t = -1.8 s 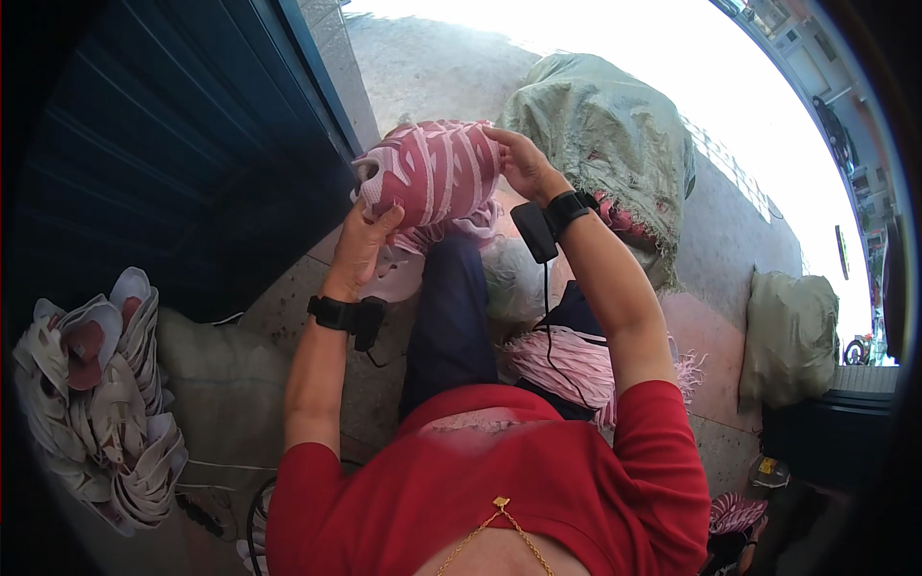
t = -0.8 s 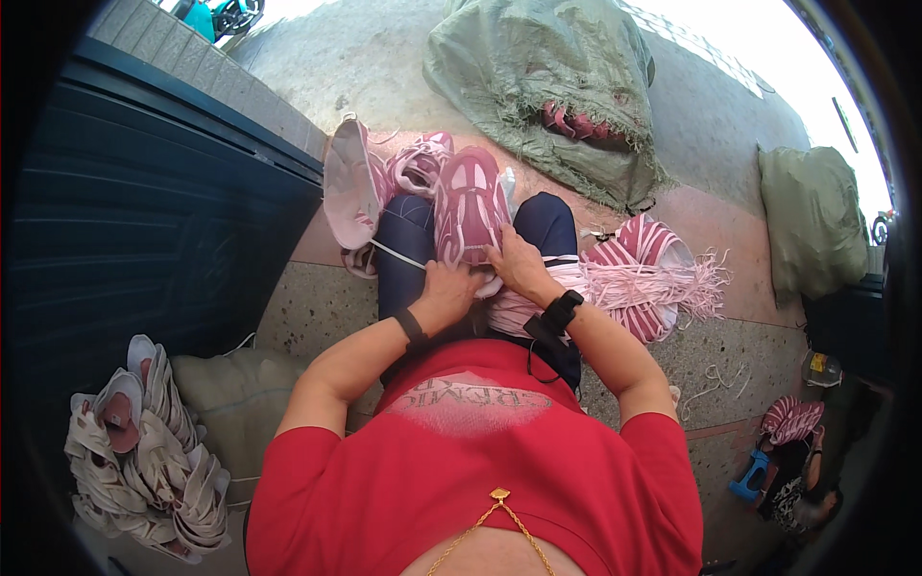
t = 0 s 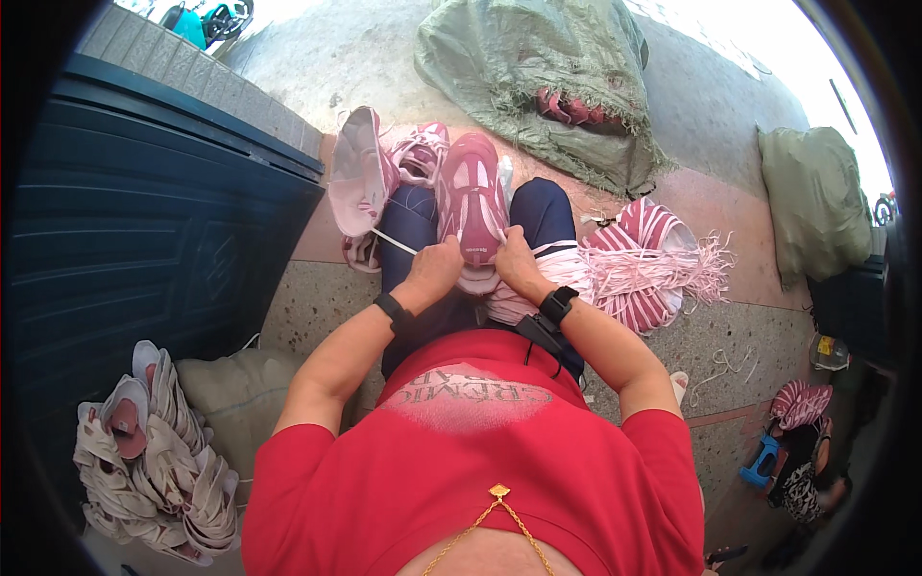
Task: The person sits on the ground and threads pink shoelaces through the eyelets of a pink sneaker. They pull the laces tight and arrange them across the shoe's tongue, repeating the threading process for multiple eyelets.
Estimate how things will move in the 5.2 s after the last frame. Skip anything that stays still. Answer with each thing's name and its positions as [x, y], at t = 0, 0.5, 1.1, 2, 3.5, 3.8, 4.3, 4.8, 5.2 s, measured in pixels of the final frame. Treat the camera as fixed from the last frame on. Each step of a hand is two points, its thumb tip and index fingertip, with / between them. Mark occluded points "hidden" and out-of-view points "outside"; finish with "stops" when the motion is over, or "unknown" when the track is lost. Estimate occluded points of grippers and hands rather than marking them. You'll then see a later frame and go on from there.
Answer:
pink shoelace: hidden hidden hidden [524, 247] [464, 222] [476, 192] stops
left hand: [457, 250]/[447, 250] [455, 256]/[445, 254] [455, 255]/[446, 251] [462, 254]/[446, 244] [457, 201]/[456, 226] [461, 202]/[460, 192] stops
right hand: [503, 244]/[508, 230] [480, 206]/[479, 191] [475, 202]/[475, 200] [538, 242]/[534, 234] [473, 226]/[470, 225] [492, 201]/[491, 200] [496, 197]/[495, 198] [494, 200]/[495, 199] [480, 197]/[486, 201]

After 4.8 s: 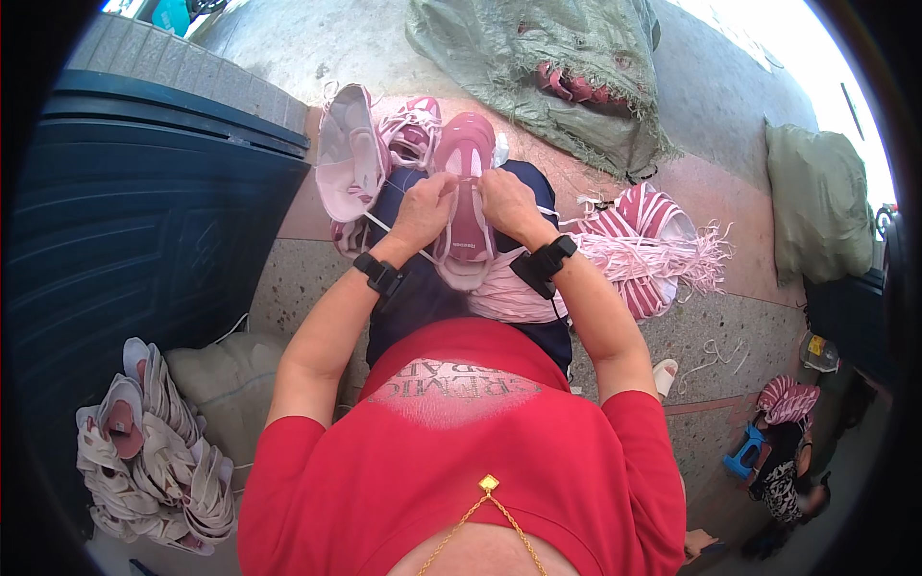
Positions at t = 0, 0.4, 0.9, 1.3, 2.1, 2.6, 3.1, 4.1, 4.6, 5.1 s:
pink shoelace: [467, 179] [466, 178] [465, 179] [461, 185] [495, 243] [484, 187] stops
left hand: [451, 193]/[452, 179] [450, 194]/[455, 178] [451, 184]/[464, 157] [419, 179]/[427, 164] [40, 290]/[42, 285] [474, 197]/[474, 207] [478, 178]/[481, 185] [470, 179]/[470, 177] [482, 196]/[467, 194] [474, 193]/[466, 192]
right hand: [487, 190]/[488, 188] [472, 185]/[478, 189] [466, 182]/[467, 182] [486, 192]/[490, 183] [859, 236]/[856, 216] [517, 195]/[511, 186] [499, 189]/[502, 197] [488, 177]/[489, 176] [492, 200]/[490, 195] [491, 202]/[488, 193]

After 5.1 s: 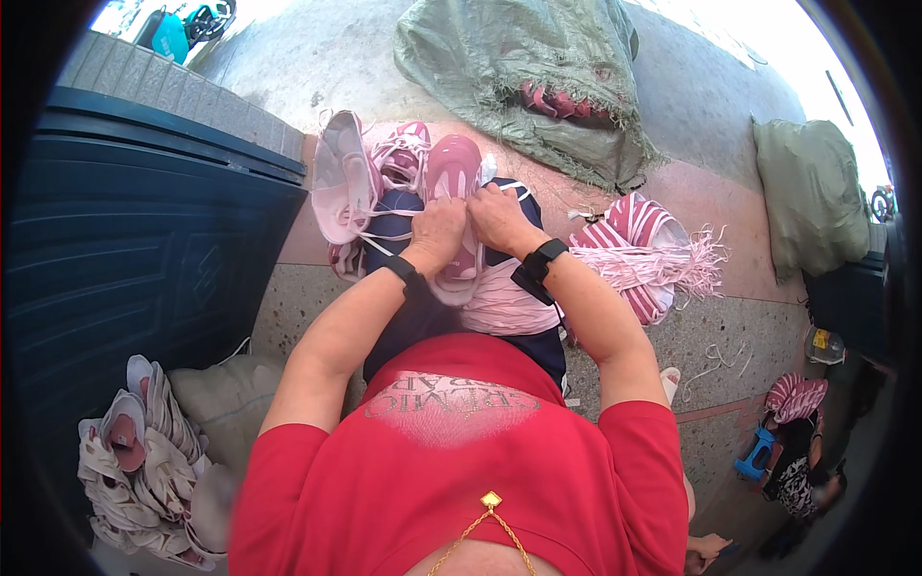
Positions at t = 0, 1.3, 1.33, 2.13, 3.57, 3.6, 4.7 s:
pink shoelace: [470, 199] [463, 202] [463, 203] [469, 198] [446, 190] [447, 190] [438, 207]
left hand: [460, 211]/[453, 210] [461, 213]/[454, 210] [461, 213]/[454, 210] [465, 214]/[456, 212] [433, 199]/[427, 201] [435, 199]/[429, 200] [434, 222]/[434, 214]
right hand: [477, 218]/[474, 210] [469, 203]/[477, 200] [470, 204]/[477, 200] [479, 217]/[471, 210] [446, 191]/[459, 195] [445, 191]/[459, 195] [449, 225]/[455, 226]

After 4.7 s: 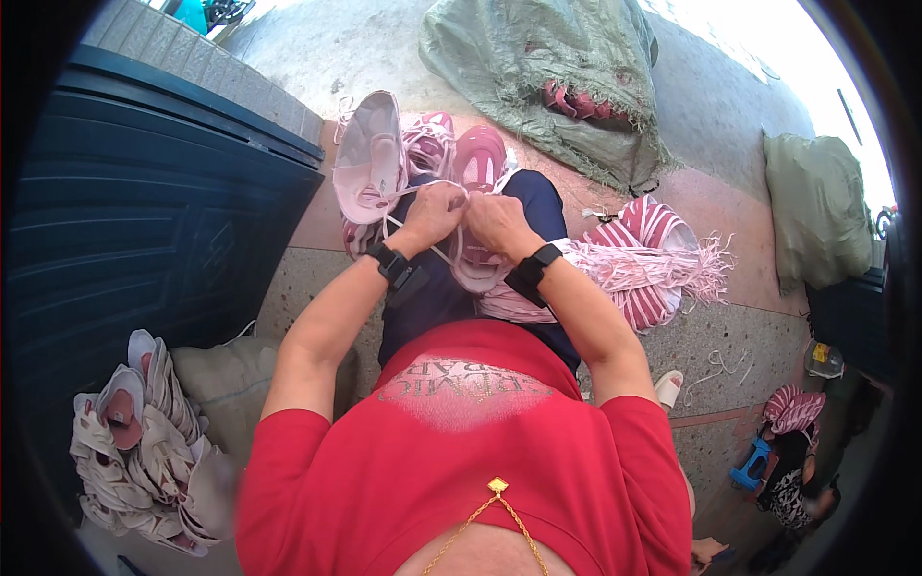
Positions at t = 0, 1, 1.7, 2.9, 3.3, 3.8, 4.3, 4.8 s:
pink shoelace: [464, 193] [476, 188] [476, 195] [637, 151] [630, 147] [595, 123] [643, 210] [521, 233]
left hand: [459, 207]/[460, 200] [475, 200]/[479, 201] [476, 210]/[480, 218] [493, 177]/[500, 169] [499, 184]/[505, 178] [496, 157]/[504, 159] [492, 187]/[483, 179] [494, 190]/[488, 183]
right hand: [474, 211]/[479, 212] [482, 191]/[470, 190] [481, 206]/[471, 205] [639, 403]/[631, 402] [625, 415]/[621, 417] [625, 417]/[622, 417] [724, 367]/[709, 352] [569, 201]/[568, 209]

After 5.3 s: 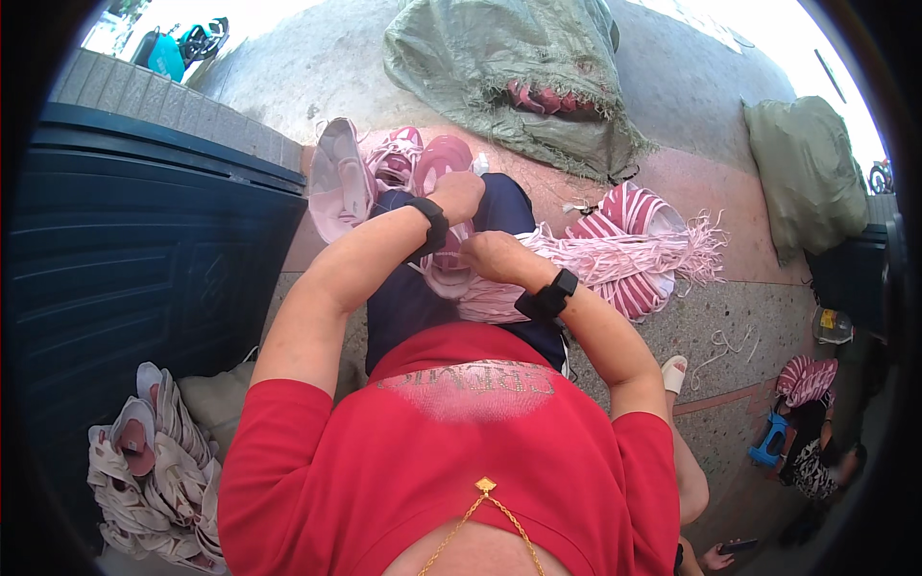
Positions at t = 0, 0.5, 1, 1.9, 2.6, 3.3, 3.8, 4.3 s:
pink shoelace: [465, 230] [455, 213] [454, 223] [515, 172] [421, 211] [447, 204] stops
left hand: [466, 198]/[467, 196] [462, 184]/[445, 182] [461, 194]/[461, 189] [385, 176]/[384, 171] [106, 158]/[114, 159] [421, 196]/[424, 212] [422, 214]/[419, 214] [416, 205]/[414, 210]
right hand: [462, 258]/[468, 259] [453, 249]/[461, 251] [454, 252]/[462, 255] [575, 384]/[572, 373] [891, 258]/[888, 256] [476, 226]/[473, 225] [468, 210]/[465, 205] [465, 204]/[473, 204]

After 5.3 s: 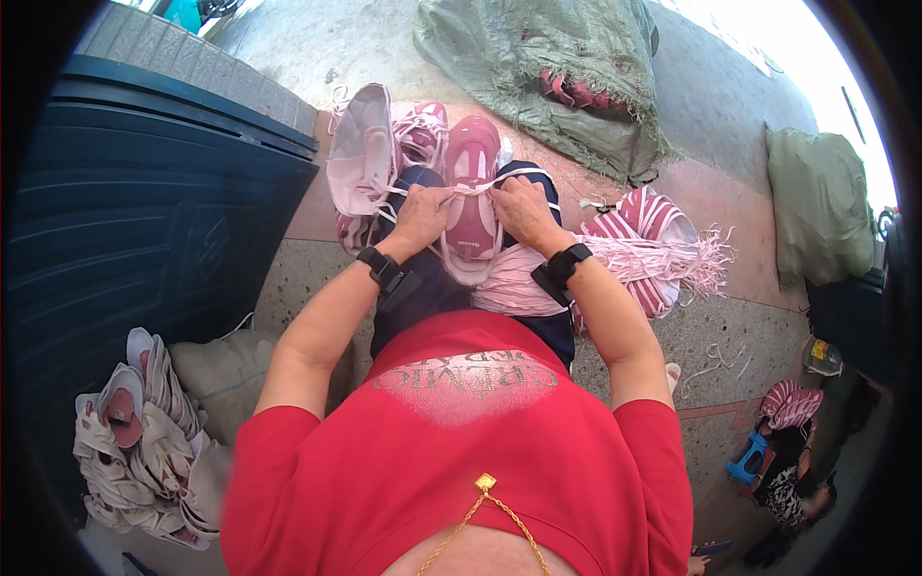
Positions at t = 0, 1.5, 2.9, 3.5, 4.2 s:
left hand: [449, 205]/[450, 198] [449, 187]/[444, 178] [257, 72]/[253, 92] [410, 161]/[410, 171] [440, 200]/[439, 202]
right hand: [497, 204]/[492, 193] [714, 96]/[697, 99] unknown

